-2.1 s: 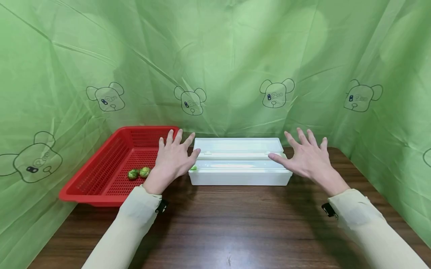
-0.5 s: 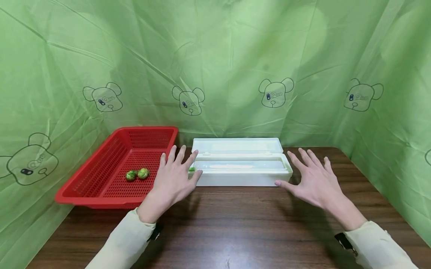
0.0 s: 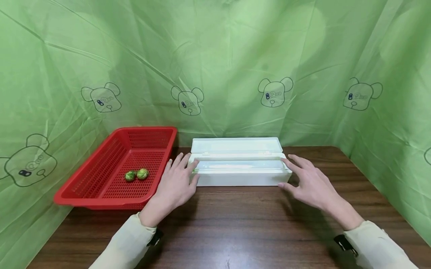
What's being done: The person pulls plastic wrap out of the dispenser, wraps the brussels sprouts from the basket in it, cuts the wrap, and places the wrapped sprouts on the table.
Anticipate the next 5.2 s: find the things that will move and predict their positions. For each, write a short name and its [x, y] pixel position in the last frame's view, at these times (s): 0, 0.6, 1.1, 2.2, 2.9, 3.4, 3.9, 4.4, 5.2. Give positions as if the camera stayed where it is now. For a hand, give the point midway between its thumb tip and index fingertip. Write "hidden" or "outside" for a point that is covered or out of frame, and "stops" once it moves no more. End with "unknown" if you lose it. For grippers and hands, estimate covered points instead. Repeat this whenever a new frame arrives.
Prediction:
clear plastic wrap sheet: hidden hidden [239, 168] [239, 164] [240, 163] [239, 163] [239, 162] [239, 160] [240, 157]
left hand: [197, 169] [197, 171] [197, 170] [199, 165] [200, 162] [197, 163] [197, 161] [197, 158] [196, 151]
right hand: [281, 172] [280, 171] [281, 172] [281, 163] [280, 162] [280, 162] [281, 161] [281, 157] [283, 151]

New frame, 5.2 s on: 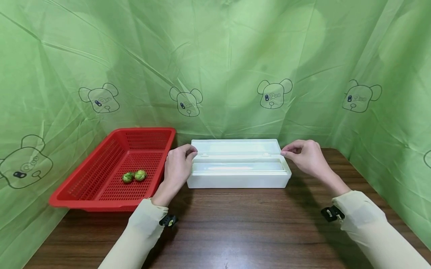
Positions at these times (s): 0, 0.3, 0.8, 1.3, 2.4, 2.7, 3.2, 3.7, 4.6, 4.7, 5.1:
clear plastic wrap sheet: [238, 159] [239, 157] [239, 155] [239, 152] [240, 145] [240, 143] [241, 140] [242, 137] [244, 135] [244, 135] [245, 139]
left hand: [194, 152] [194, 151] [193, 146] [191, 141] [188, 129] [187, 126] [186, 121] [184, 116] [182, 111] [182, 111] [180, 118]
right hand: [283, 153] [283, 151] [286, 147] [289, 142] [294, 129] [296, 126] [300, 120] [306, 116] [318, 114] [319, 114] [328, 124]

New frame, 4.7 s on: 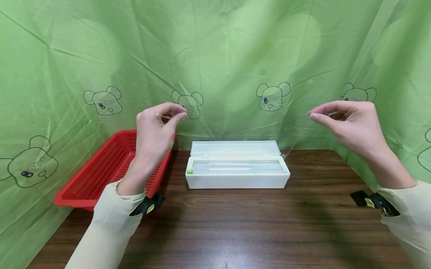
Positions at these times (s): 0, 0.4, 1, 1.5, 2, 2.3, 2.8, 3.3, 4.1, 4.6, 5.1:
clear plastic wrap sheet: [242, 135] [243, 140] [246, 161] [246, 191] [244, 209] [243, 212] [242, 214] [241, 219] stops
left hand: [183, 113] [181, 120] [178, 159] [176, 216] [183, 250] [187, 251] [187, 264] outside [191, 253] [192, 239] [191, 202]
right hand: [314, 115] [322, 125] [333, 158] [333, 203] [323, 238] [316, 245] [308, 252] [307, 261] [288, 242] [293, 250] [287, 212]

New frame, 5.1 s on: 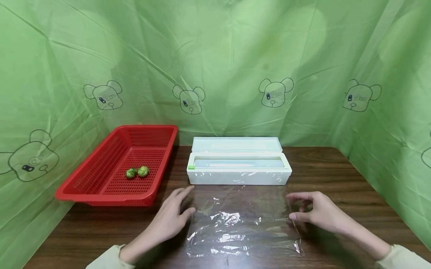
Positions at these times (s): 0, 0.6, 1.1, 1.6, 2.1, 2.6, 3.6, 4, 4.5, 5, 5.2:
clear plastic wrap sheet: [242, 214] [242, 213] [242, 212] [243, 208] [243, 202] stops
left hand: [193, 198] [194, 187] [195, 186] [195, 182] [197, 177] [195, 178] [197, 207] [196, 210] [196, 210] [193, 210] [177, 191]
right hand: [288, 209] [287, 196] [283, 187] [282, 183] [279, 179] [281, 181] [283, 214] stops

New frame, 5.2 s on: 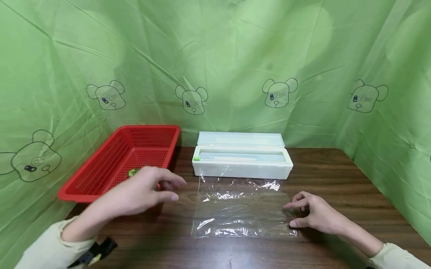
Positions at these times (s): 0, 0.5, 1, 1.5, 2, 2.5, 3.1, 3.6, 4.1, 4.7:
light green brussels sprout: [145, 172] [145, 172] [145, 172] [145, 172] [146, 172] [153, 166] [154, 165] [156, 161] [156, 152] [162, 151]
left hand: [180, 193] [150, 150] [146, 147] [144, 164] [144, 172] [151, 166] [153, 165] [154, 160] [152, 152] [159, 150]

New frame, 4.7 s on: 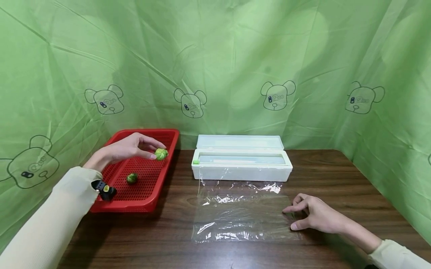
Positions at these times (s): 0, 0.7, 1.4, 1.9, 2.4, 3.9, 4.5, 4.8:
light green brussels sprout: [161, 154] [180, 163] [206, 188] [220, 200] [235, 209] [244, 221] stops
left hand: [157, 154] [177, 162] [204, 190] [219, 204] [236, 210] [244, 222] [245, 223] [241, 215]
right hand: [286, 221] [286, 221] [286, 222] [287, 223] [287, 223] [286, 227] [288, 230] [290, 234]

